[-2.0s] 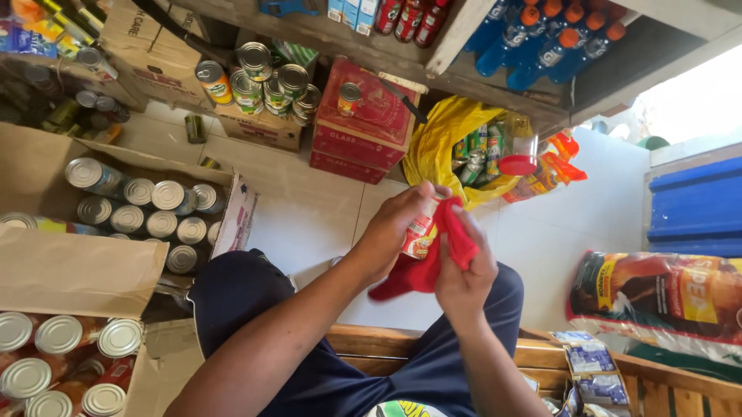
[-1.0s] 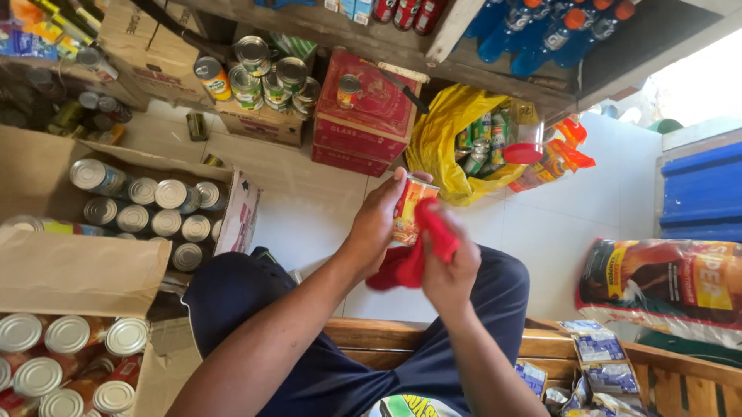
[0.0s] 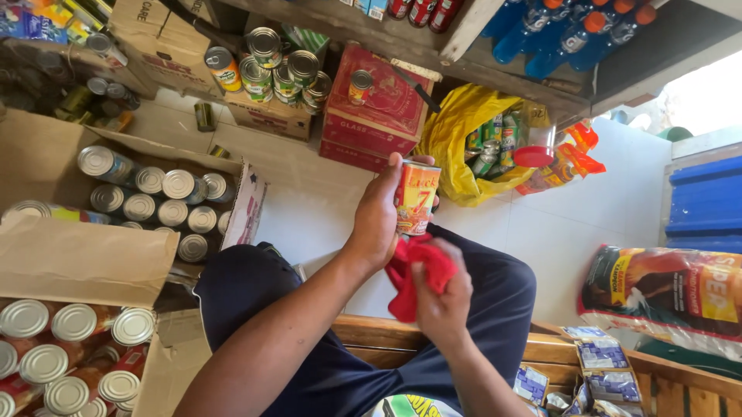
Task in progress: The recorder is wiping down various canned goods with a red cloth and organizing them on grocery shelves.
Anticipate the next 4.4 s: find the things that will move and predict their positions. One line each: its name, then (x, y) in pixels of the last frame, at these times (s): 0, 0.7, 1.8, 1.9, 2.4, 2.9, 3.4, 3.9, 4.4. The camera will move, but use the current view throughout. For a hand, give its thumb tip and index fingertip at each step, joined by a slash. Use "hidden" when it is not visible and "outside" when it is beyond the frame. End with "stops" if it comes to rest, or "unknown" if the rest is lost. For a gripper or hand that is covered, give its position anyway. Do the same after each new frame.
Lucky 7 carne norte can: (417, 198) (423, 202) (434, 205) (427, 207) (434, 218) (431, 227) stops
red cloth: (419, 272) (415, 280) (421, 278) (421, 279) (417, 290) stops
left hand: (388, 154)/(430, 161) (396, 156)/(442, 167) (464, 212)/(440, 169) (461, 207)/(431, 161) (460, 231)/(452, 178) (464, 218)/(456, 192) (461, 218)/(456, 206) (473, 216)/(456, 187) (460, 205)/(451, 176)
right hand: (415, 262)/(419, 249) (408, 270)/(419, 248) (411, 242)/(418, 227) (400, 249)/(413, 225) (396, 253)/(397, 244) (400, 264)/(402, 258) (401, 267)/(404, 259) (406, 266)/(410, 255) (423, 256)/(409, 255)

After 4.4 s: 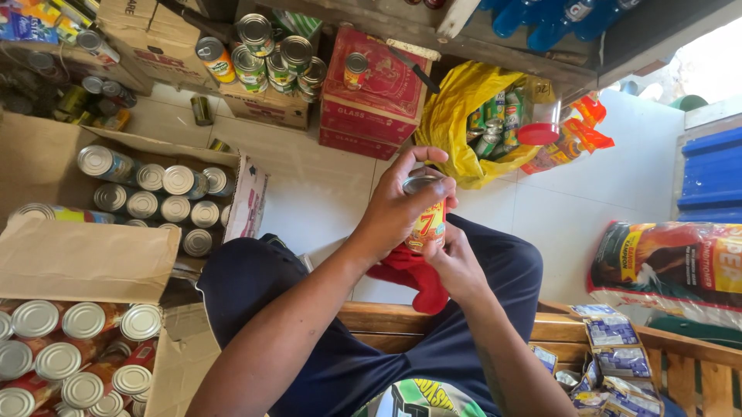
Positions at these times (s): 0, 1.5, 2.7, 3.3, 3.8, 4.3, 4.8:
Lucky 7 carne norte can: (425, 213) (454, 216) (434, 195) stops
red cloth: (417, 279) (452, 288) (439, 223) (442, 220) (448, 239) (457, 243) (445, 231)
left hand: (454, 185)/(445, 156) (474, 248)/(478, 202) (441, 224)/(454, 176) (432, 220)/(449, 175) (434, 211)/(446, 165) stops
right hand: (419, 240)/(407, 239) (423, 261)/(423, 254) (433, 230)/(426, 214) (440, 213)/(434, 187) (442, 222)/(438, 203) (464, 231)/(455, 216) (452, 232)/(435, 211)

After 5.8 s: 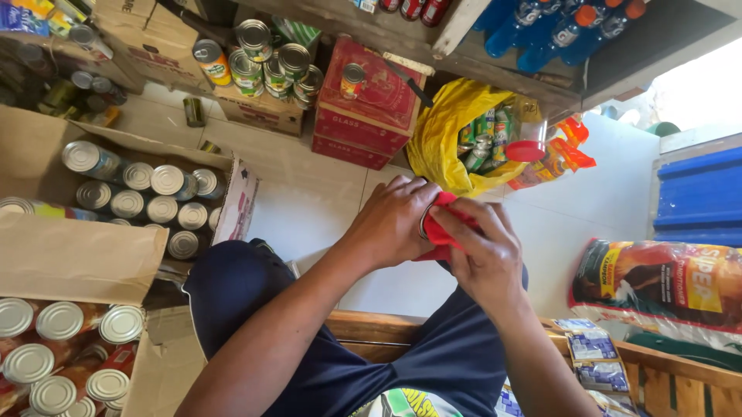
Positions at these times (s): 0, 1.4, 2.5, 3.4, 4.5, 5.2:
red cloth: (445, 228) (441, 239) (442, 237) (440, 240) (451, 241) (450, 249)
left hand: (429, 239)/(437, 206) (421, 230)/(432, 202) (420, 229)/(433, 203) (415, 231)/(432, 204) (434, 229)/(443, 197) (438, 224)/(447, 188)
right hand: (448, 228)/(429, 210) (444, 230)/(440, 200) (443, 227)/(429, 207) (444, 229)/(427, 214) (456, 222)/(447, 213) (453, 226)/(454, 221)

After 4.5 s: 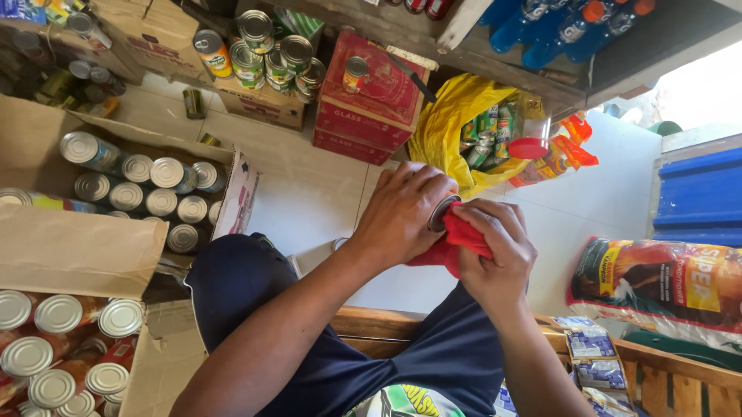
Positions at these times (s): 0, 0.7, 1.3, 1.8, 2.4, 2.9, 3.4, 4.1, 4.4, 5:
Lucky 7 carne norte can: (437, 213) (437, 206) (438, 207) (435, 195) (408, 171) (410, 172) (412, 177) stops
red cloth: (457, 239) (456, 246) (461, 251) (482, 223) (423, 245) (413, 235) (411, 240) (419, 248) (420, 247) (415, 237)
left hand: (439, 226)/(449, 194) (443, 221)/(453, 185) (447, 215)/(460, 184) (456, 220)/(455, 177) (370, 116)/(399, 143) (379, 127)/(394, 156) (387, 127)/(398, 155) stops
right hand: (462, 220)/(453, 210) (459, 223)/(460, 218) (460, 238)/(463, 222) (488, 198)/(491, 190) (424, 234)/(428, 225) (409, 223)/(408, 208) (413, 221)/(409, 208) (429, 221)/(433, 204) (433, 214)/(433, 195) (411, 214)/(425, 208)

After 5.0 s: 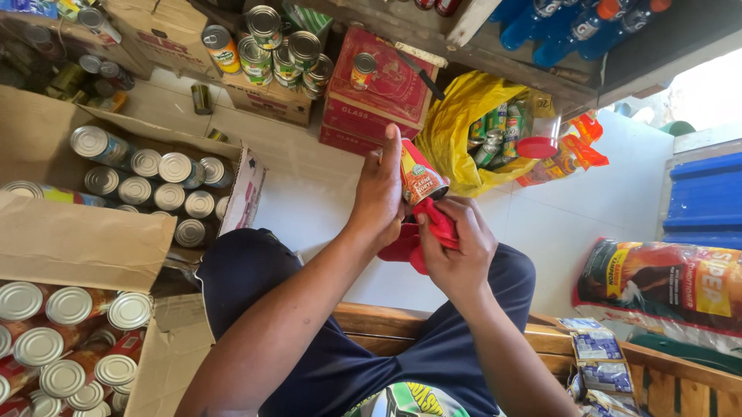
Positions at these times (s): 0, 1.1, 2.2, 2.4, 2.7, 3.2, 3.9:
red cloth: (422, 235) (435, 230) (437, 230) (438, 229) (444, 224) stops
left hand: (393, 126)/(404, 157) (405, 132)/(415, 159) (404, 134)/(417, 169) (399, 137)/(412, 170) stops
right hand: (418, 211)/(432, 205) (431, 207)/(445, 211) (434, 206)/(448, 213) (437, 203)/(449, 212) (448, 195)/(462, 203) (447, 201)/(454, 206) (449, 198)/(458, 199)

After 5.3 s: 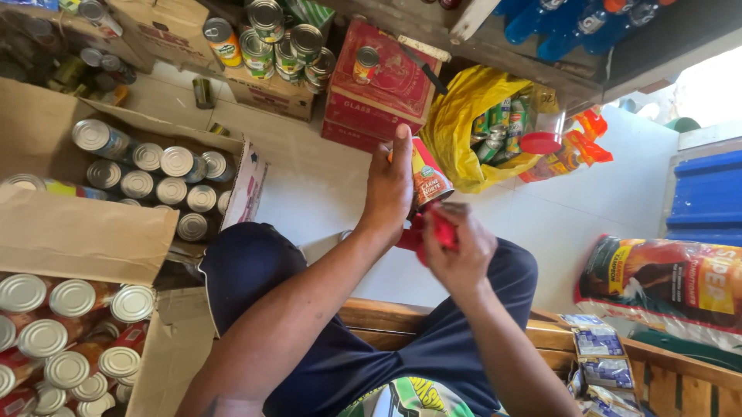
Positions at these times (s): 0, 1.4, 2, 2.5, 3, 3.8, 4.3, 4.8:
Lucky 7 carne norte can: (427, 175) (440, 201) (434, 187) (427, 160) (418, 94) (405, 81) (418, 83) (418, 83)
red cloth: (430, 234) (448, 249) (467, 227) (407, 234) (446, 218) (431, 224) (420, 226) (389, 237)
left hand: (408, 126)/(415, 151) (432, 146)/(462, 173) (463, 160)/(445, 162) (444, 174)/(424, 143) (426, 113)/(422, 91) (408, 90)/(395, 73) (409, 100)/(395, 80) (1, 197)/outside
right hand: (425, 214)/(432, 208) (441, 225)/(450, 218) (488, 200)/(497, 196) (408, 236)/(406, 233) (397, 227)/(391, 217) (391, 231)/(387, 223) (382, 227)/(376, 219) (369, 232)/(366, 223)

